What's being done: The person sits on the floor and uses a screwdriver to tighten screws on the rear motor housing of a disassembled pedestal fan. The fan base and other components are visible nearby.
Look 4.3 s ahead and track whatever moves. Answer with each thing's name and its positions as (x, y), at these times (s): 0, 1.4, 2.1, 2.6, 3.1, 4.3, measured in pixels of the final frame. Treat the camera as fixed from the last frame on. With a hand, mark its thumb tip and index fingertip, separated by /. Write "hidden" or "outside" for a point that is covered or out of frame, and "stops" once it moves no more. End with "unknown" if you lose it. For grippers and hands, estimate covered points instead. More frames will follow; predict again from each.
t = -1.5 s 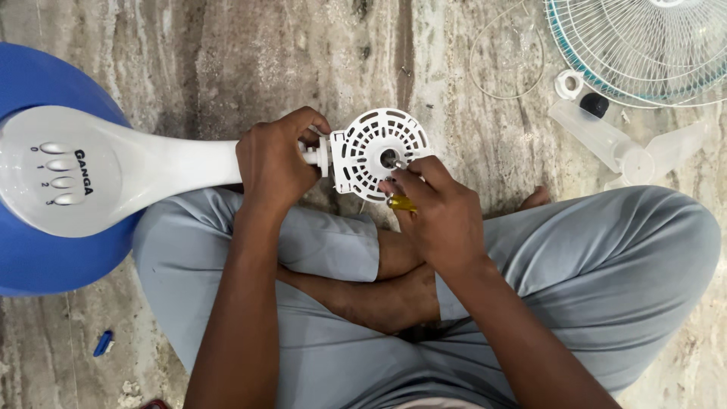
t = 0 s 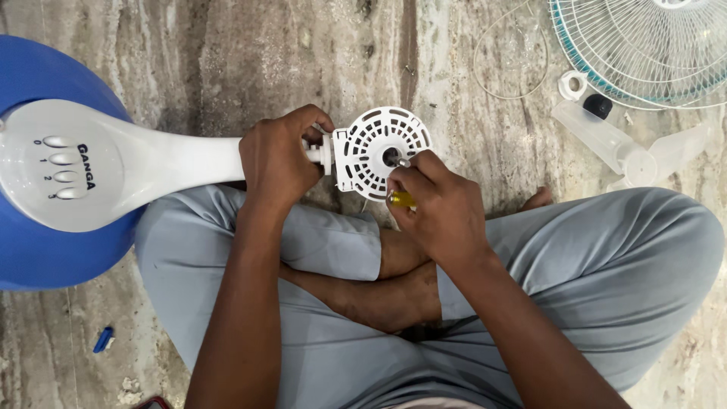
yellow-handled screwdriver: (401, 200) (426, 178) (435, 178) (431, 170) (423, 174) (420, 176)
white fan body with blue base: (187, 161) (198, 144) (204, 134) stops
left hand: (322, 156)/(328, 129) (342, 134)/(332, 109) (336, 130)/(337, 100) stops
right hand: (393, 194)/(396, 182) (398, 171)/(408, 162) (409, 171)/(415, 155) (404, 160)/(413, 150) (401, 159)/(409, 150) (400, 162)/(411, 156)

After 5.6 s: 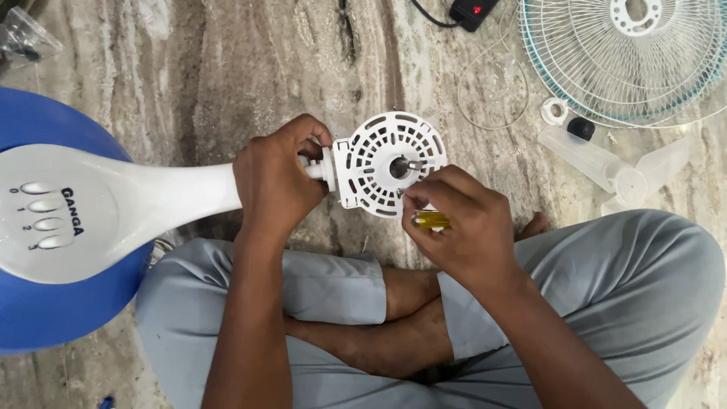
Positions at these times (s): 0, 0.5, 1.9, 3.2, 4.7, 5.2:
yellow-handled screwdriver: (429, 219) (421, 216) (423, 217) (417, 216) (445, 231) (437, 244)
small metal screw: (401, 193) hidden hidden hidden (407, 209) (402, 218)
left hand: (326, 172)/(323, 144) (328, 171)/(325, 145) (329, 174)/(324, 145) (330, 170)/(325, 145) (341, 174)/(324, 146) (343, 175)/(321, 143)
right hand: (405, 205)/(410, 194) (393, 201)/(411, 194) (397, 204)/(410, 191) (399, 202)/(409, 194) (413, 209)/(415, 201) (411, 221)/(409, 210)

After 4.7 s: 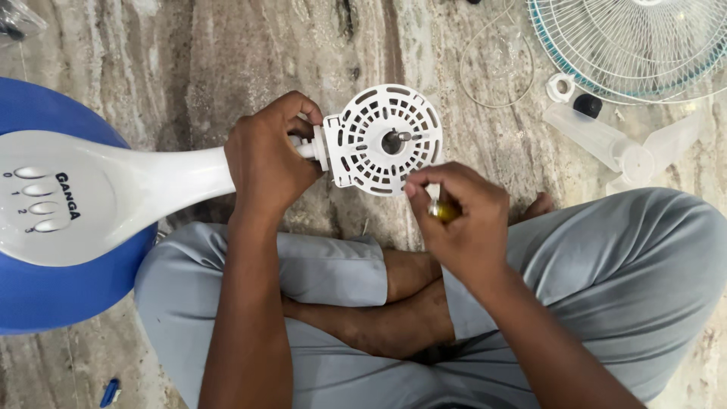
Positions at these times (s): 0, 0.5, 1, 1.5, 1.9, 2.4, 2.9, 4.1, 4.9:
yellow-handled screwdriver: (443, 209) (435, 222) (425, 224) (504, 182) (442, 192) (445, 177) (444, 182) (439, 185) (445, 196)
small metal screw: (404, 187) (400, 196) (389, 196) hidden hidden hidden hidden hidden hidden
right hand: (410, 188)/(412, 180) (408, 200)/(406, 188) (405, 198)/(397, 187) (473, 158)/(472, 150) (383, 220)/(440, 135) (386, 196)/(426, 121) (386, 192)/(427, 125) (379, 198)/(433, 122) (381, 215)/(444, 127)

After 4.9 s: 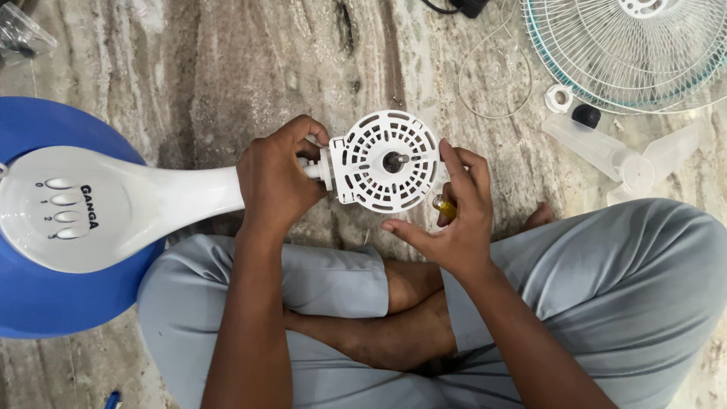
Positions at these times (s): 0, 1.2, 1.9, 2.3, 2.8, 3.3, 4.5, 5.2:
yellow-handled screwdriver: (445, 207) (460, 212) (439, 202) (430, 192) (418, 195) (402, 204) (407, 201) (409, 204)
left hand: (340, 177)/(323, 143) (339, 175)/(327, 148) (338, 176)/(327, 149) (325, 171)/(329, 146) (325, 170)/(328, 146) (323, 168)/(329, 148) stops
right hand: (384, 225)/(443, 142) (415, 198)/(457, 141) (410, 192)/(406, 181) (402, 191)/(402, 181) (415, 196)/(405, 182) (405, 201)/(401, 187) (391, 188)/(406, 189) (395, 196)/(403, 185)

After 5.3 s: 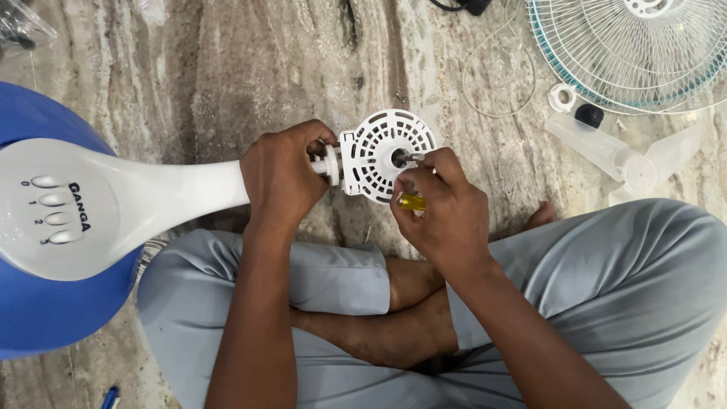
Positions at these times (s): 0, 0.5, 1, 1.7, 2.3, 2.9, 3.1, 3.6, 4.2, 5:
yellow-handled screwdriver: (411, 201) (410, 202) (414, 204) (433, 199) (435, 202) (423, 202) (423, 202) (422, 203) (418, 199) (433, 191)
left hand: (321, 165)/(332, 143) (325, 166)/(332, 144) (326, 164)/(332, 143) (336, 169)/(330, 143) (339, 171)/(328, 139) (332, 167)/(330, 141) stops
right hand: (397, 191)/(407, 182) (397, 196)/(402, 184) (399, 192)/(407, 181) (400, 189)/(417, 166) (397, 192)/(409, 168) (399, 185)/(410, 180) (392, 191)/(410, 182) (402, 186)/(410, 174) (396, 181)/(411, 177) (403, 176)/(421, 158)

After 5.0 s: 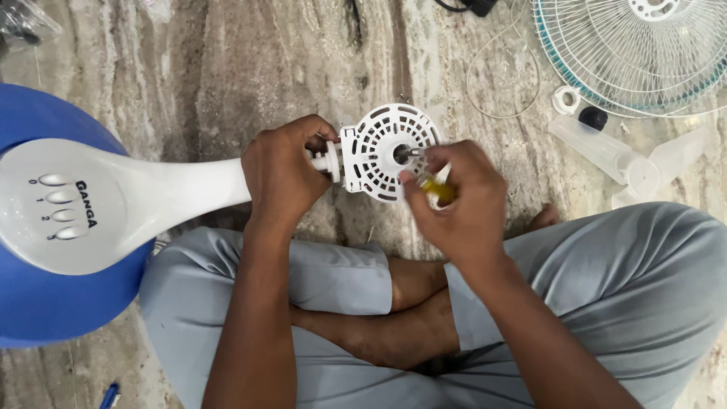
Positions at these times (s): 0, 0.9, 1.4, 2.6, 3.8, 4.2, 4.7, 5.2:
yellow-handled screwdriver: (436, 189) (453, 172) (447, 181) (420, 184) hidden hidden hidden hidden
right hand: (406, 174)/(424, 156) (437, 180)/(453, 160) (433, 187)/(443, 169) (439, 195)/(426, 174) (428, 191)/(439, 175) (419, 172)/(453, 158) (415, 175)/(453, 159) (408, 179)/(441, 164)

